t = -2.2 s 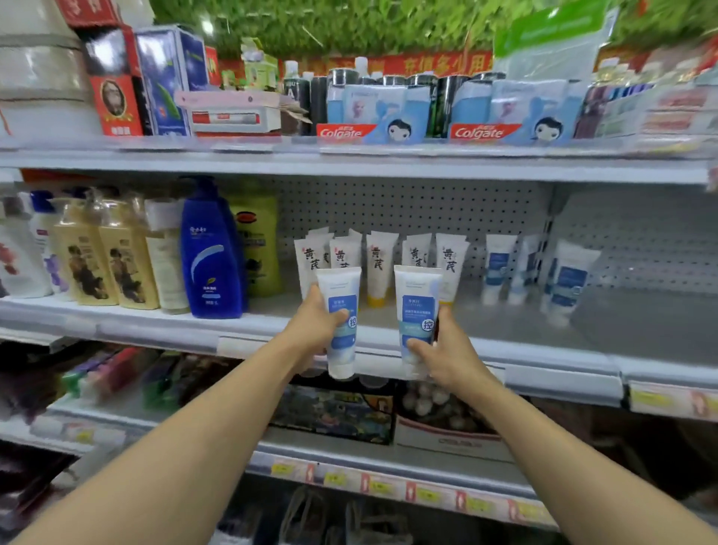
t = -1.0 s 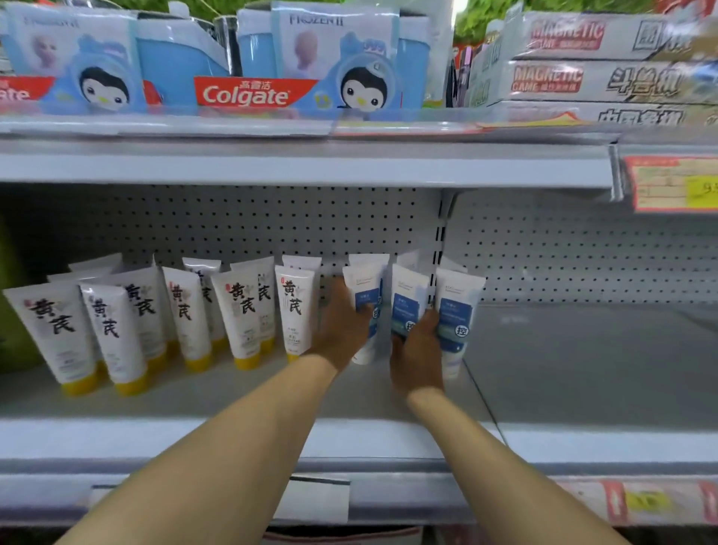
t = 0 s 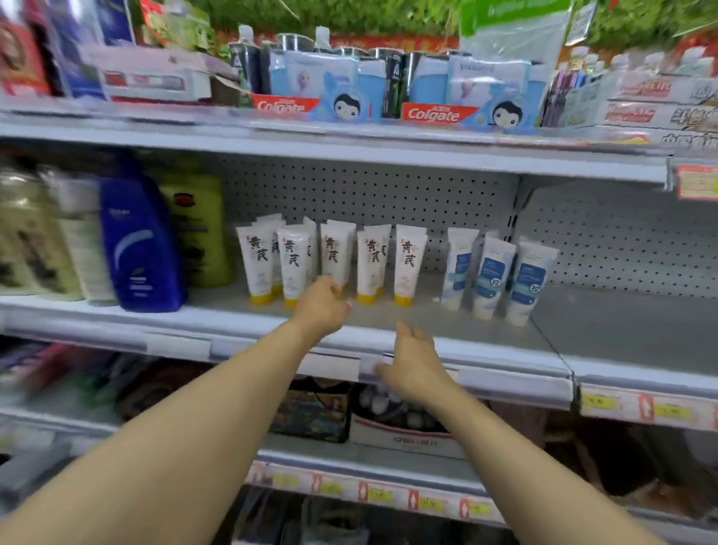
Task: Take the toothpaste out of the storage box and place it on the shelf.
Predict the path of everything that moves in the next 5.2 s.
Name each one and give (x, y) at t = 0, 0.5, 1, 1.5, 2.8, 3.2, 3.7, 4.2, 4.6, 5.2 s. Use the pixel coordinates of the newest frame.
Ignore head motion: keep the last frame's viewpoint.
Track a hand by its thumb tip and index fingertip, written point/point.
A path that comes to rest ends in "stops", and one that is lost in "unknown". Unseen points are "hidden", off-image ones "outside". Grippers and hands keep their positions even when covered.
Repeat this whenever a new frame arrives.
white tube with yellow cap: hidden outside outside outside outside outside outside outside (57, 526) (50, 443)
left hand: (348, 301)/(337, 289) (67, 453)/(54, 437) outside outside outside outside outside outside outside outside
right hand: (373, 361)/(395, 323) (131, 503)/(161, 427) outside outside outside outside/(102, 542) outside outside outside/(98, 524) (79, 463)/(109, 434)

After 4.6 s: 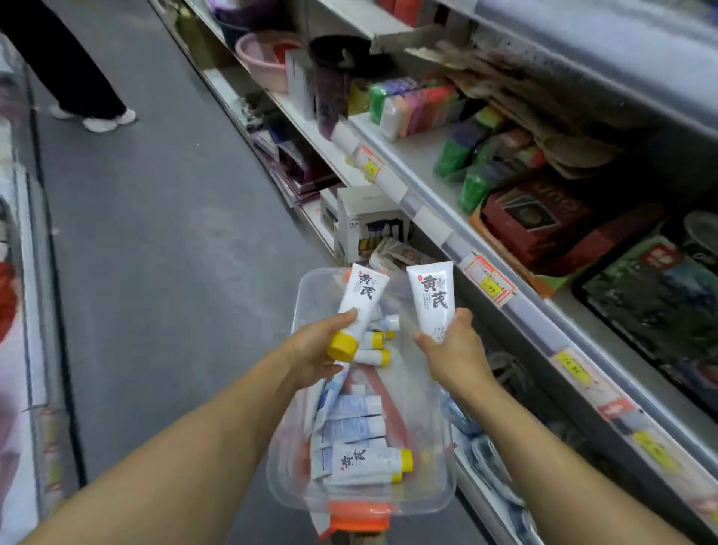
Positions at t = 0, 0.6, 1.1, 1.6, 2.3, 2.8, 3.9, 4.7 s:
white tube with yellow cap: (433, 303) outside hidden hidden hidden hidden hidden hidden
white tube with yellow cap: (359, 309) (475, 221) hidden hidden hidden hidden hidden hidden
left hand: (357, 313)/(361, 328) (460, 279)/(450, 215) outside unknown
right hand: (419, 329)/(444, 319) (609, 290)/(685, 275) unknown

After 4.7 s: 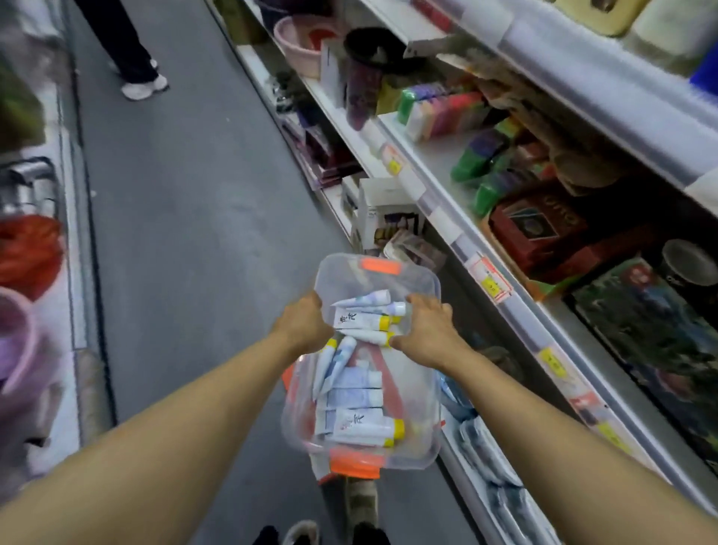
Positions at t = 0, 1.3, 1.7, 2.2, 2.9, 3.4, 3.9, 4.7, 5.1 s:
white tube with yellow cap: (361, 321) (361, 321) (352, 327) (336, 308) (337, 307) (339, 300) (367, 265) (715, 295) outside
white tube with yellow cap: (367, 336) (361, 335) (369, 316) (366, 322) (361, 336) (385, 309) (450, 251) hidden hidden
left hand: (331, 329)/(317, 305) (343, 350)/(332, 336) (356, 323)/(345, 320) (328, 283)/(331, 280) (336, 272)/(339, 278) (352, 289)/(338, 279) (376, 268)/(381, 236) outside unknown
right hand: (384, 336)/(404, 299) (381, 356)/(376, 347) (368, 327)/(381, 317) (378, 331)/(377, 317) (363, 353)/(376, 341) (386, 312)/(384, 319) (437, 274)/(447, 263) outside unknown

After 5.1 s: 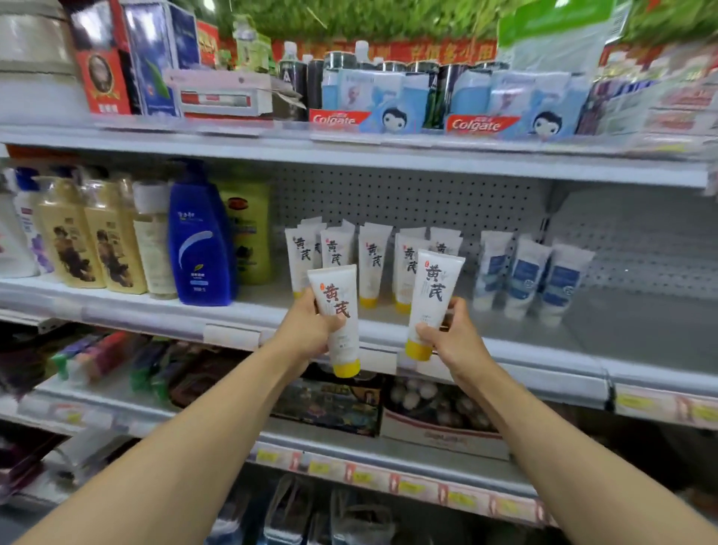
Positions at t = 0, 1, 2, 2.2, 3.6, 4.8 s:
white tube with yellow cap: (339, 318) (344, 278) (298, 273) (300, 273) hidden hidden
white tube with yellow cap: (432, 302) (444, 273) (438, 277) stops
left hand: (341, 316)/(338, 294) (350, 277)/(347, 256) (297, 272)/(294, 259) (296, 273)/(296, 261) outside outside
right hand: (416, 323)/(434, 299) (429, 299)/(451, 286) (340, 311)/(369, 292) (332, 321)/(363, 297) outside/(178, 531) outside

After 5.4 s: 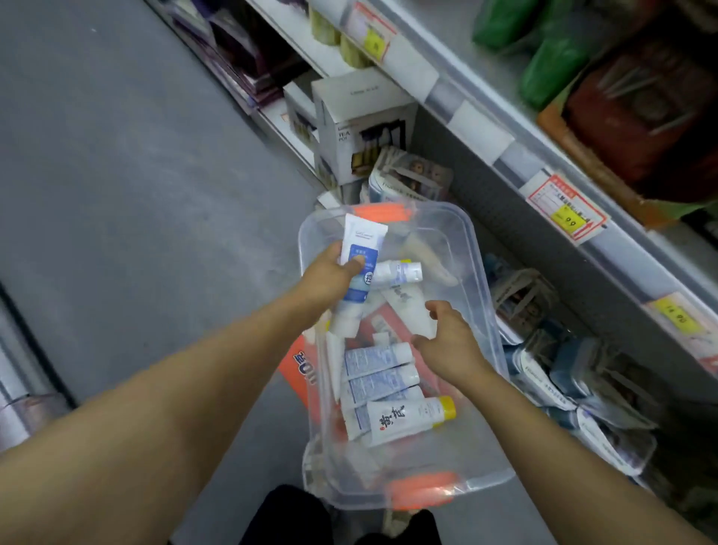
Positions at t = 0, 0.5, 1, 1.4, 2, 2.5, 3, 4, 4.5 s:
white tube with blue label: (357, 273) (290, 264) (295, 267) (323, 250) (394, 181) hidden hidden hidden hidden
white tube with blue label: (383, 274) (357, 279) (360, 283) (389, 242) (628, 113) hidden hidden hidden hidden
left hand: (361, 255)/(363, 249) (295, 259)/(293, 251) (304, 259)/(298, 254) (342, 274)/(334, 242) (428, 240)/(381, 146) unknown
right hand: (414, 331)/(426, 299) (376, 286)/(375, 254) (384, 291)/(376, 270) (391, 273)/(389, 252) (600, 178)/(613, 118) unknown

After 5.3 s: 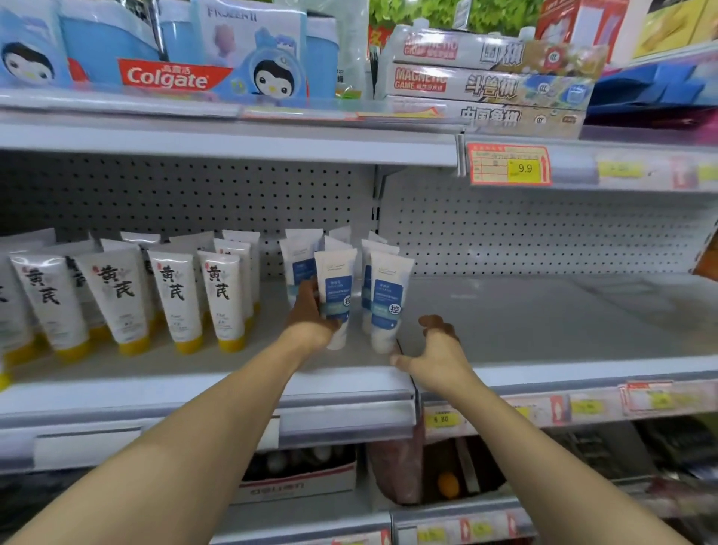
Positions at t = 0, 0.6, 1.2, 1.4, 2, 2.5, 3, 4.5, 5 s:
left hand: (345, 318)/(326, 284) (177, 389)/(171, 353) outside outside unknown
right hand: (388, 354)/(418, 315) (296, 433)/(334, 366) outside outside outside outside outside outside outside

